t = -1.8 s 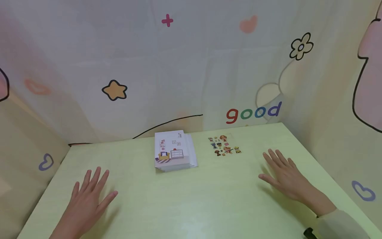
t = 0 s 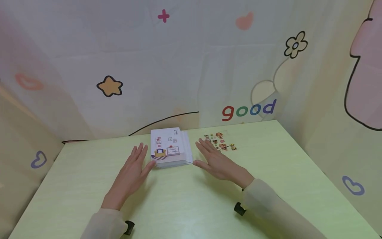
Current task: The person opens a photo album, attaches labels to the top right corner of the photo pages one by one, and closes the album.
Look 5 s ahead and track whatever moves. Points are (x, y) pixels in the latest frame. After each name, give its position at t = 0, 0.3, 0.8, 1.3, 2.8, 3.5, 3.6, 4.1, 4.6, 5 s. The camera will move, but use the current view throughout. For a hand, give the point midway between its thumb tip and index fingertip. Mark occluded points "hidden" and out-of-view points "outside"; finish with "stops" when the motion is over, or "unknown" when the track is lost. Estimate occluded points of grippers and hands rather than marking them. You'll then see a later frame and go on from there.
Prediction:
white photo album: (169, 147) (169, 147) (169, 147) (169, 147) (172, 153) (176, 160) (176, 161) (179, 168) (181, 175) (183, 180)
left hand: (156, 152) (159, 149) (162, 148) (163, 149) (165, 155) (169, 162) (170, 163) (172, 171) (174, 178) (175, 183)
right hand: (197, 150) (192, 147) (187, 148) (185, 151) (187, 160) (190, 167) (191, 168) (194, 176) (197, 182) (199, 187)

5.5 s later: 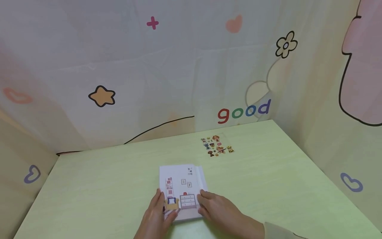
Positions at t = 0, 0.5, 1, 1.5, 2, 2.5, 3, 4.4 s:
white photo album: (182, 192) (183, 197) (184, 203) stops
left hand: (174, 195) (175, 202) (176, 207) (179, 210) (188, 213) (194, 214) (194, 213) (189, 202)
right hand: (199, 198) (201, 203) (202, 209) (201, 206) (200, 192) (198, 182) (199, 177) (194, 177)

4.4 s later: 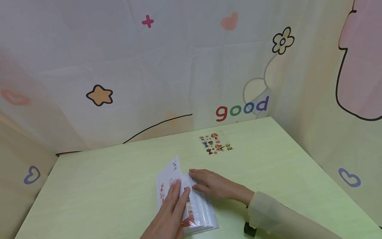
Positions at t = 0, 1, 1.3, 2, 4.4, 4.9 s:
white photo album: (184, 200) (186, 202) (184, 203) (176, 203) (167, 206) (167, 206)
left hand: (187, 199) (177, 194) (167, 195) (148, 201) unknown

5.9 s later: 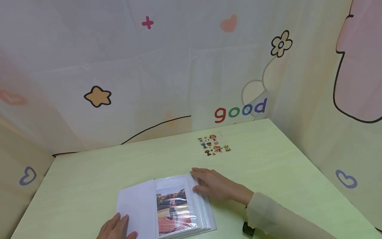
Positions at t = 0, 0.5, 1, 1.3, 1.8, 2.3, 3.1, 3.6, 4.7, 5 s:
clear cartoon sticker sheet: (214, 145) (214, 145) (214, 145) (214, 145) (214, 145) (214, 146) (217, 160) (223, 170) (233, 186) (234, 187)
left hand: (138, 220) (139, 210) (145, 195) (155, 187) (169, 180) (179, 179) (197, 181) (205, 179) (217, 180) (218, 182)
right hand: (194, 176) (208, 160) (216, 151) (216, 151) (215, 148) (214, 150) (218, 165) (224, 177) (233, 193) (234, 194)

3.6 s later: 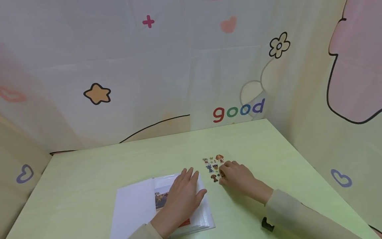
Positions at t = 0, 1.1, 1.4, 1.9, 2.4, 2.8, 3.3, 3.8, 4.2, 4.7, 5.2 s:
clear cartoon sticker sheet: (220, 169) (230, 184) stops
small cartoon sticker: (205, 161) (205, 161) (205, 161) (205, 161) (205, 161) (216, 171) (219, 172) (226, 173) (228, 179) stops
left hand: (203, 177) (214, 179) (216, 180) stops
right hand: (222, 175) (230, 191) (231, 192) (230, 190) (219, 172) (213, 171) stops

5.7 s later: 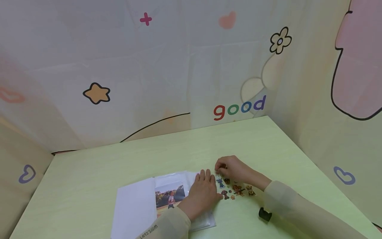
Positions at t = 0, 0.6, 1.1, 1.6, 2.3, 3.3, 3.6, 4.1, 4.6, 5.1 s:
small cartoon sticker: (217, 171) (217, 170) (217, 169) (214, 166) (192, 169) (184, 175) (182, 175) stops
left hand: (217, 181) (218, 180) (215, 177) (198, 179) (185, 192) (188, 197) stops
right hand: (217, 168) (217, 166) (217, 165) (214, 161) (195, 164) (185, 168) (184, 170) (184, 170) (183, 173) (182, 173)

